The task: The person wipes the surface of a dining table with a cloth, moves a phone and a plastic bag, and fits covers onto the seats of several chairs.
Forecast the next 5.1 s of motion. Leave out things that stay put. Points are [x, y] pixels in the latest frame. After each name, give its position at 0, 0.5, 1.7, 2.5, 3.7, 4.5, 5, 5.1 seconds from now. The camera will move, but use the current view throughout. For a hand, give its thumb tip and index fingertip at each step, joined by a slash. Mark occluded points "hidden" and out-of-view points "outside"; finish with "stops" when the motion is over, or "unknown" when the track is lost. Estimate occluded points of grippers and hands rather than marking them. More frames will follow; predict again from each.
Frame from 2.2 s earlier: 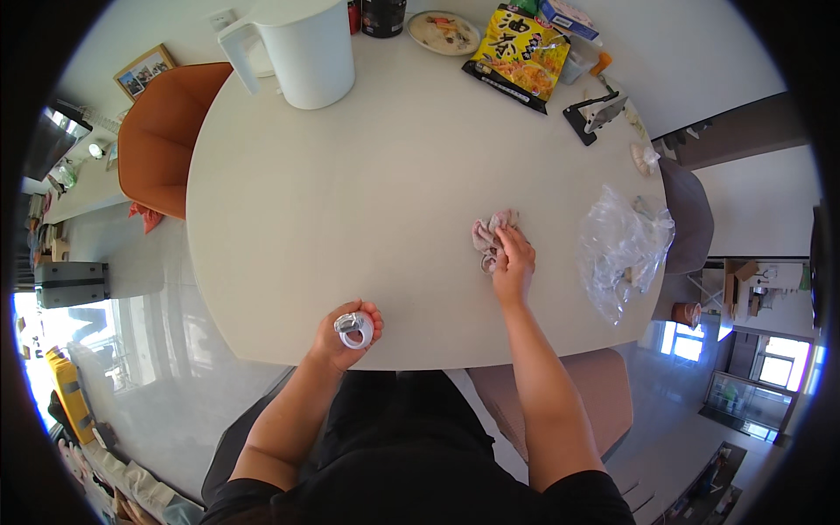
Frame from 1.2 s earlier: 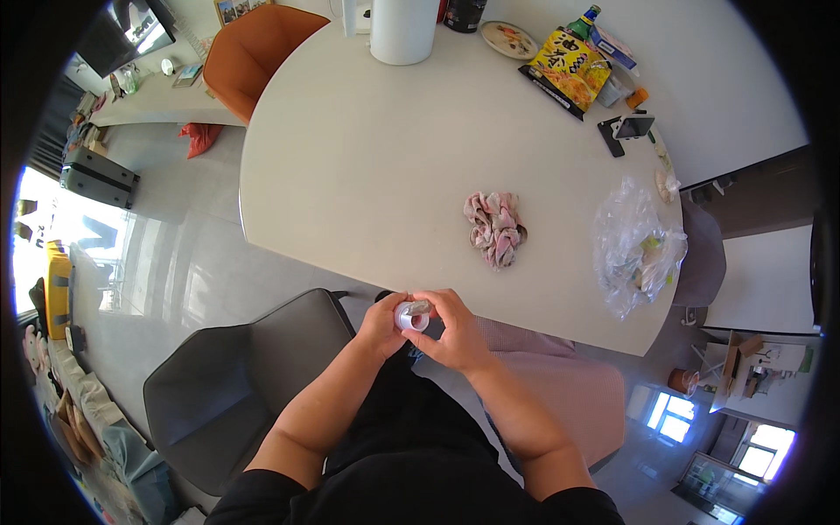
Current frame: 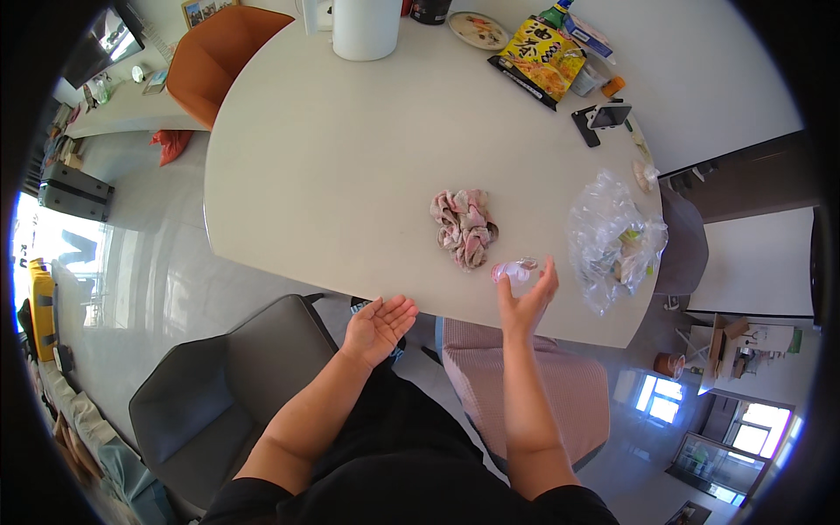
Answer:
pink crumpled cloth: [463, 227] [465, 218] [416, 280] [410, 292] [481, 257] stops
small pink bottle with foil lid: [513, 273] [513, 273] [513, 273] [513, 273] [513, 273] [513, 273] [509, 277] [527, 262]
clear plastic bag with teal print: [598, 256] [598, 256] [598, 256] [598, 256] [622, 235] [712, 217] stops
left hand: [379, 297]/[402, 299] [380, 308]/[402, 311] [385, 299]/[406, 306] [361, 294]/[377, 299] [631, 167]/[613, 197] [614, 130]/[598, 186] [500, 290]/[518, 266] [522, 275]/[532, 250]
right hand: [510, 277]/[546, 259] [437, 214]/[452, 193] [402, 298]/[389, 283] [410, 292]/[413, 273] [591, 245]/[599, 251] [605, 202]/[622, 198] [579, 251]/[611, 235] [581, 242]/[616, 221]

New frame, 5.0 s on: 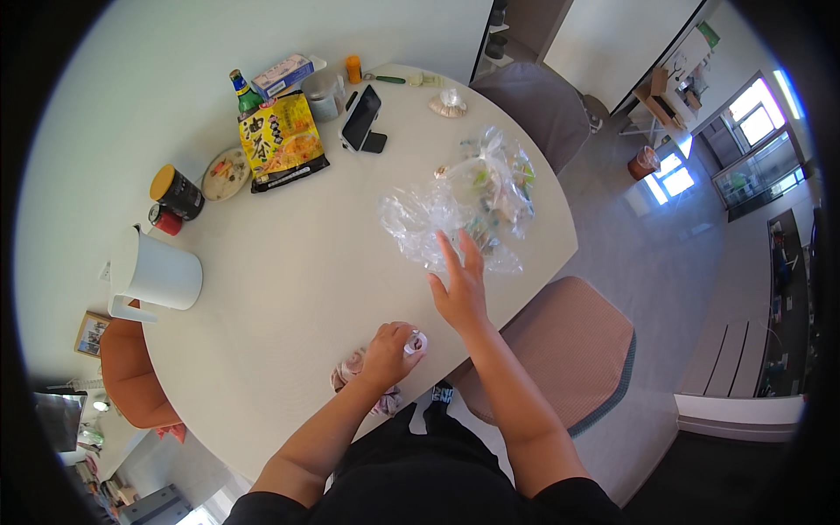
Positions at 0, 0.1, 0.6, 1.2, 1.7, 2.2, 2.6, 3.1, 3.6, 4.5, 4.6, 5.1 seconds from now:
pink crumpled cloth: [361, 381] [361, 381] [361, 381] [351, 376] [282, 318] [238, 251] [311, 342] [318, 298] [378, 194] [209, 323] [199, 349] [183, 385]
small pink bottle with foil lid: [415, 344] [409, 332] [415, 233] hidden hidden hidden hidden hidden hidden hidden hidden hidden
left hand: [421, 354]/[414, 327] [417, 339]/[405, 316] [419, 227]/[404, 202] [312, 374]/[308, 367] [269, 371]/[275, 365] [272, 368]/[280, 364] [270, 365]/[278, 359] [266, 362]/[275, 356] [269, 378]/[278, 376] [233, 420]/[239, 415] [232, 425]/[237, 420] [238, 426]/[244, 420]
right hand: [438, 274]/[445, 238] [433, 265]/[436, 225] [441, 257]/[459, 215] [359, 374]/[350, 359] [293, 317]/[286, 310] [252, 262]/[237, 262] [329, 355]/[313, 358] [328, 308]/[315, 301] [377, 195]/[377, 179] [214, 344]/[206, 337] [207, 361]/[201, 359] [194, 407]/[191, 408]

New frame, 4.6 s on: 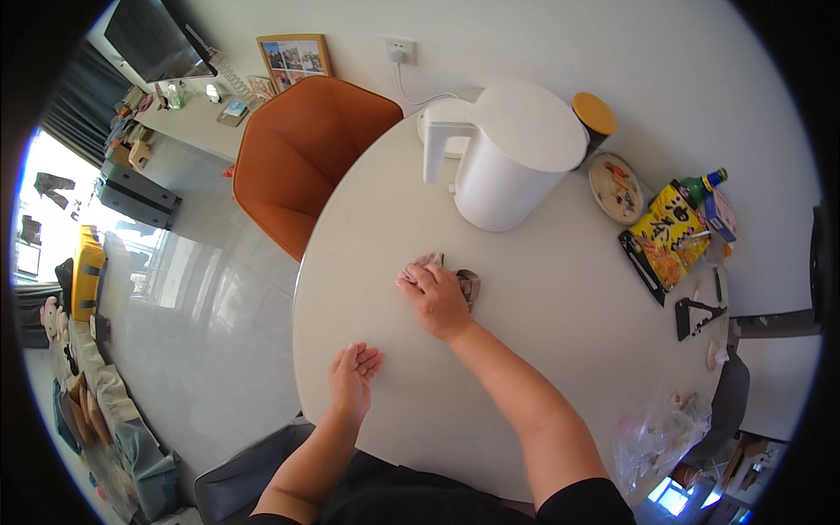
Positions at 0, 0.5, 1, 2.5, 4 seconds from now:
pink crumpled cloth: [441, 278] [348, 243] [468, 406] [517, 411] [471, 493]
left hand: [353, 345]/[365, 348] [358, 353]/[371, 356] [403, 432]/[410, 441] [437, 477]/[445, 485] [456, 453]/[476, 467]
right hand: [417, 281]/[415, 270] [325, 267]/[319, 260] [451, 430]/[445, 430] [502, 415]/[489, 414] [466, 492]/[465, 481]

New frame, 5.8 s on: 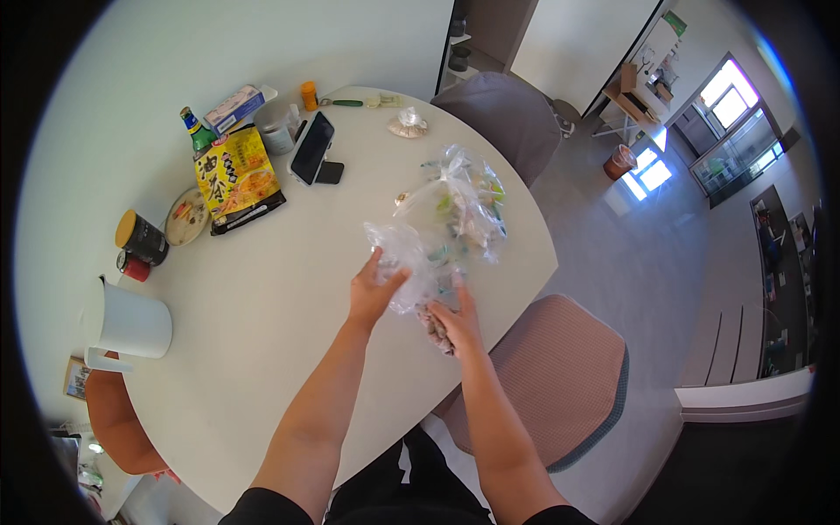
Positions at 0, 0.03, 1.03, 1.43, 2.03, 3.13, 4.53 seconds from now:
pink crumpled cloth: [437, 328] [436, 330] [386, 391] [448, 294] [404, 332] [424, 426] [712, 342]
small pink bottle with foil lid: [386, 269] [390, 271] [359, 339] [325, 340] [323, 341] [326, 374] [712, 302]
clear plastic bag with teal print: [417, 262] [419, 264] [380, 314] [344, 315] [344, 318] [365, 357] [729, 302]
left hand: [404, 269]/[377, 249] [411, 273]/[384, 249] [379, 340]/[365, 322] [339, 341]/[331, 332] [339, 343]/[332, 334] [352, 377]/[341, 359] [716, 311]/[714, 302]
right hand: [430, 304]/[449, 278] [427, 306]/[446, 278] [370, 380]/[372, 370] [442, 285]/[445, 277] [405, 338]/[406, 318] [440, 410]/[409, 402] [719, 338]/[712, 328]

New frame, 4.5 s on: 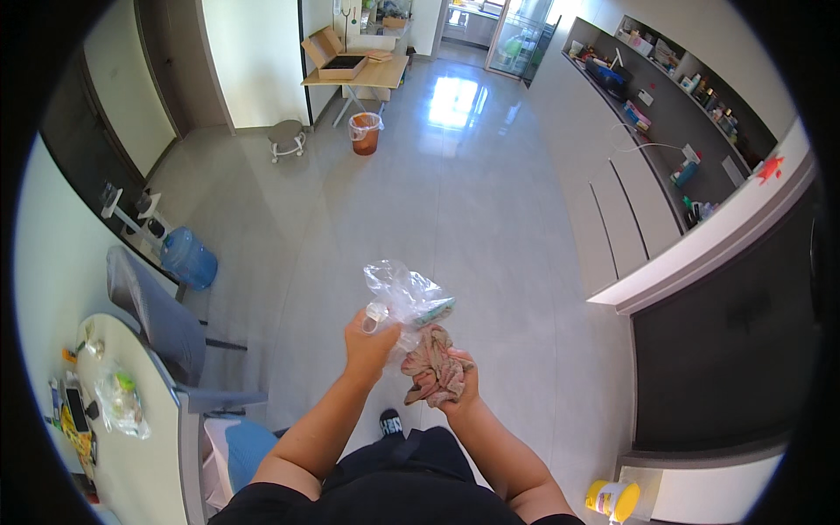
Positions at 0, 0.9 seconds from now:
pink crumpled cloth: [434, 367] [424, 109]
small pink bottle with foil lid: [375, 316] [392, 96]
clear plastic bag with teal print: [408, 297] [406, 90]
left hand: [396, 324]/[390, 308] [404, 98]/[400, 95]
right hand: [453, 349]/[424, 343] [428, 101]/[414, 103]

